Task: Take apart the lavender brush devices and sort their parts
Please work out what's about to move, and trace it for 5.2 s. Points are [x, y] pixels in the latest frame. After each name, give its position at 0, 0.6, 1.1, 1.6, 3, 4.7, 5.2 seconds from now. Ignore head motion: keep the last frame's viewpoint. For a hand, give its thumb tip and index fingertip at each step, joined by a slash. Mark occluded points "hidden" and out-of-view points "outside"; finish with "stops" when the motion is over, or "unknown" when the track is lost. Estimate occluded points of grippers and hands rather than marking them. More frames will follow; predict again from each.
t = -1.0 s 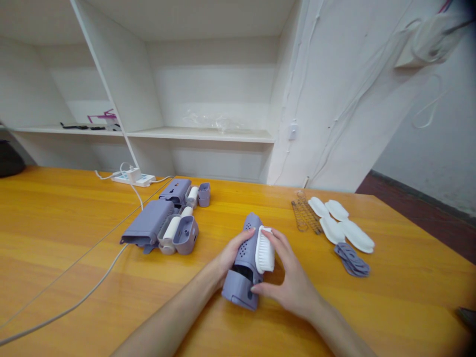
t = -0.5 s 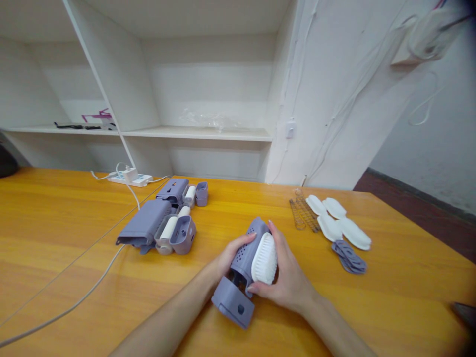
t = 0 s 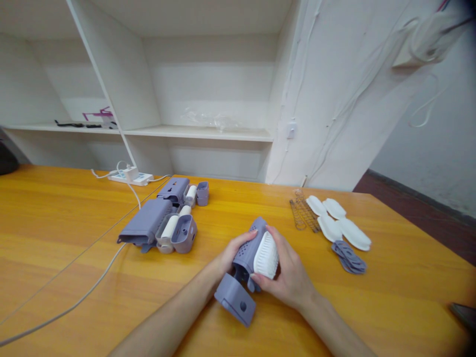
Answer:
lavender perforated brush housing: [249, 251] [248, 251] [249, 250] [247, 251] [250, 248] [240, 242] [241, 239]
white bristle brush head: [266, 256] [264, 247] [265, 247] [264, 249] [266, 249] [253, 233] [255, 234]
lavender end cap: [236, 299] [253, 307] [251, 308] [250, 308] [244, 310] [245, 292] [245, 292]
left hand: [257, 230]/[267, 236] [249, 226]/[264, 233] [252, 226]/[265, 232] [251, 228]/[265, 232] [257, 231]/[261, 227] [243, 220]/[251, 217] [244, 219]/[253, 218]
right hand: [254, 272]/[268, 229] [250, 280]/[258, 234] [251, 283]/[260, 236] [252, 283]/[252, 231] [255, 288]/[261, 228] [243, 233]/[242, 219] [245, 231]/[245, 218]

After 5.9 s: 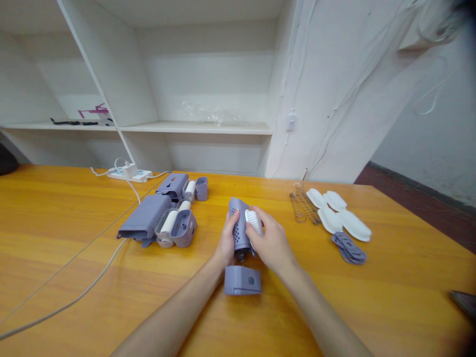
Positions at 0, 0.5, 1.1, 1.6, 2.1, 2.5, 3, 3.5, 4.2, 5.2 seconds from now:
lavender perforated brush housing: [239, 227] [244, 227] [243, 226] [242, 226] [242, 226] [238, 224] [228, 217] [236, 218] [246, 219] [237, 211]
white bristle brush head: [254, 223] [264, 231] [285, 231] [282, 234] [278, 223] [272, 211] stops
lavender end cap: [242, 281] [253, 283] [243, 287] [241, 286] [241, 287] [256, 285] [285, 250] [318, 232] [307, 233] [293, 250]
metal coil spring: [242, 261] [248, 263] [241, 265] [240, 264] [239, 264] [247, 256] [260, 235] [316, 199] [282, 210] hidden
flat lavender slotted plate: hidden hidden hidden hidden hidden hidden hidden [335, 178] [266, 193] [227, 254]
left hand: [240, 211]/[245, 209] [241, 212]/[245, 209] [237, 210]/[246, 213] [234, 210]/[247, 212] [234, 210]/[248, 213] [226, 208]/[241, 209] [224, 206]/[215, 205] unknown
right hand: [249, 223]/[249, 207] [259, 234]/[256, 221] [286, 238]/[289, 217] [282, 241]/[288, 225] [277, 233]/[287, 237] [238, 297]/[251, 260] [275, 250]/[269, 237] [324, 222]/[318, 215] [314, 220]/[303, 221] [293, 224]/[293, 240]

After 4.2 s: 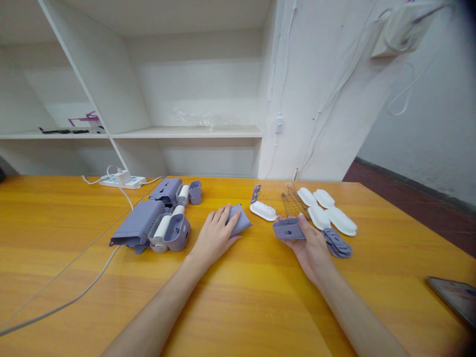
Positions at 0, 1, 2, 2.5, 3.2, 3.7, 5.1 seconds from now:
lavender perforated brush housing: [237, 220] [226, 211] stops
lavender end cap: [289, 229] [275, 246] [257, 267] [257, 267] [257, 267] [257, 267] [267, 262]
metal coil spring: [271, 209] hidden [228, 237] [228, 228] [221, 221] [223, 219] [279, 214]
flat lavender slotted plate: [256, 193] [219, 254] [246, 243] [256, 245] [331, 230] hidden [335, 239]
left hand: [238, 235]/[241, 214] [264, 254]/[265, 251] [213, 210]/[222, 220] [252, 239]/[248, 231] [232, 217]/[231, 228] [236, 219]/[228, 225] [275, 285]/[281, 263]
right hand: [300, 217]/[290, 219] [280, 222]/[282, 238] [243, 257]/[249, 228] [257, 236]/[246, 237] [326, 230]/[335, 232] [305, 222]/[309, 215] [282, 223]/[278, 212]

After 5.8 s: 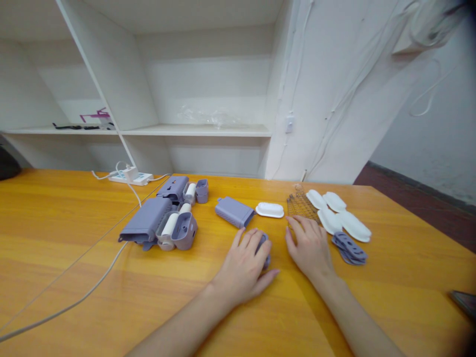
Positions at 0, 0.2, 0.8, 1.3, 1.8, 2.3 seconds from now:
lavender end cap: [263, 251] [260, 247] [261, 241] [262, 257] [237, 246] [229, 234]
left hand: [278, 273]/[273, 246] [274, 263]/[264, 240] [276, 231]/[262, 219] [262, 269]/[261, 250] [237, 250]/[237, 246] [233, 239]/[226, 243]

